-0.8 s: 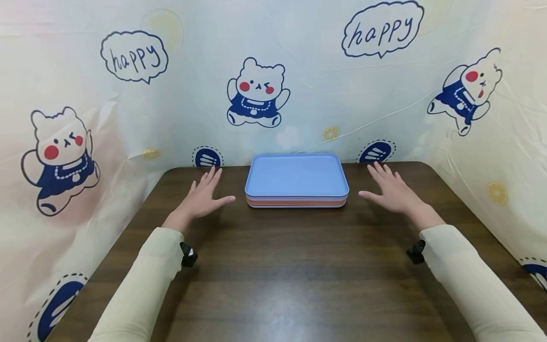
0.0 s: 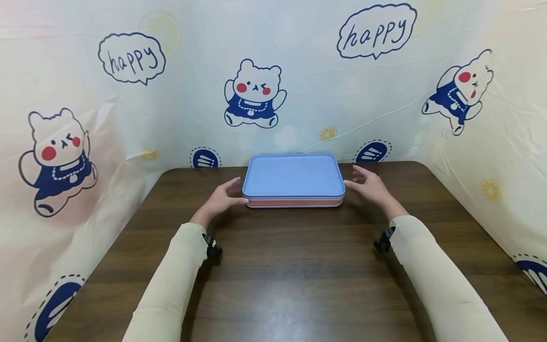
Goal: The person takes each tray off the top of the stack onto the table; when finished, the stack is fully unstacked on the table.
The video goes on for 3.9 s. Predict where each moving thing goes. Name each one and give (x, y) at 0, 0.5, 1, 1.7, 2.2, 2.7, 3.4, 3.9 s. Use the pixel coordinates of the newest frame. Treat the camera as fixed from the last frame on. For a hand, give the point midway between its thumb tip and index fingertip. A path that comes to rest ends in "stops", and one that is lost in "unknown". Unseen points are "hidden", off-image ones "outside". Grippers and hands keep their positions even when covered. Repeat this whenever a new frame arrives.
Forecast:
blue tray: (294, 177) (294, 177) (294, 177) (294, 175) (295, 173) (296, 173) (303, 173) (324, 167)
right hand: (342, 174) (335, 178) (332, 181) (334, 178) (334, 175) (335, 174) (344, 176) (368, 174)

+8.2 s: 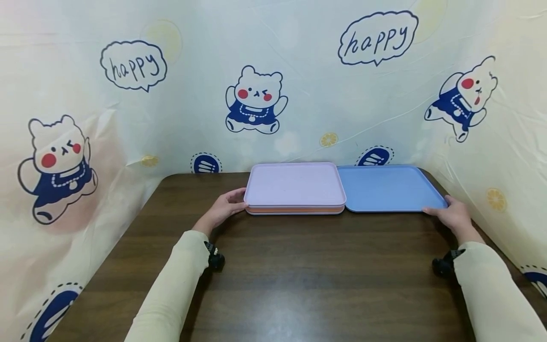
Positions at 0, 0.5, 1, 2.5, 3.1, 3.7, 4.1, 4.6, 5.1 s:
lavender tray: (295, 184) (295, 184) (295, 184) (296, 180) (299, 182) (304, 184) (311, 186) (314, 197) (315, 222)
right hand: (430, 200) (403, 182) (351, 184) (336, 183) (341, 184) (344, 185) (352, 188) (361, 198) (366, 224)

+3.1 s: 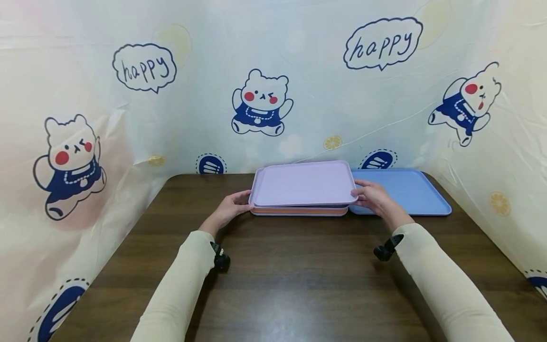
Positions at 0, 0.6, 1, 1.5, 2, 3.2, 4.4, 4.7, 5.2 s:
lavender tray: (303, 183) (308, 185) (315, 188) (318, 198) (319, 223) (308, 254) (303, 253) stops
right hand: (345, 185) (348, 187) (356, 190) (365, 200) (370, 225) (363, 259) (356, 263) stops

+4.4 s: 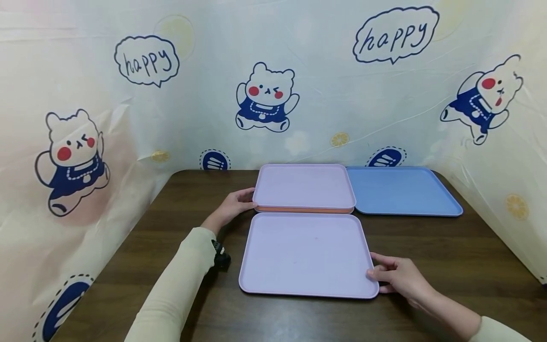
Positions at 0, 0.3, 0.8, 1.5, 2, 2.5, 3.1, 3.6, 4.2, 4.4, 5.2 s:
right hand: (362, 265) (362, 265) (360, 269) (361, 262) (362, 218) (356, 189) (346, 180) (340, 184) stops

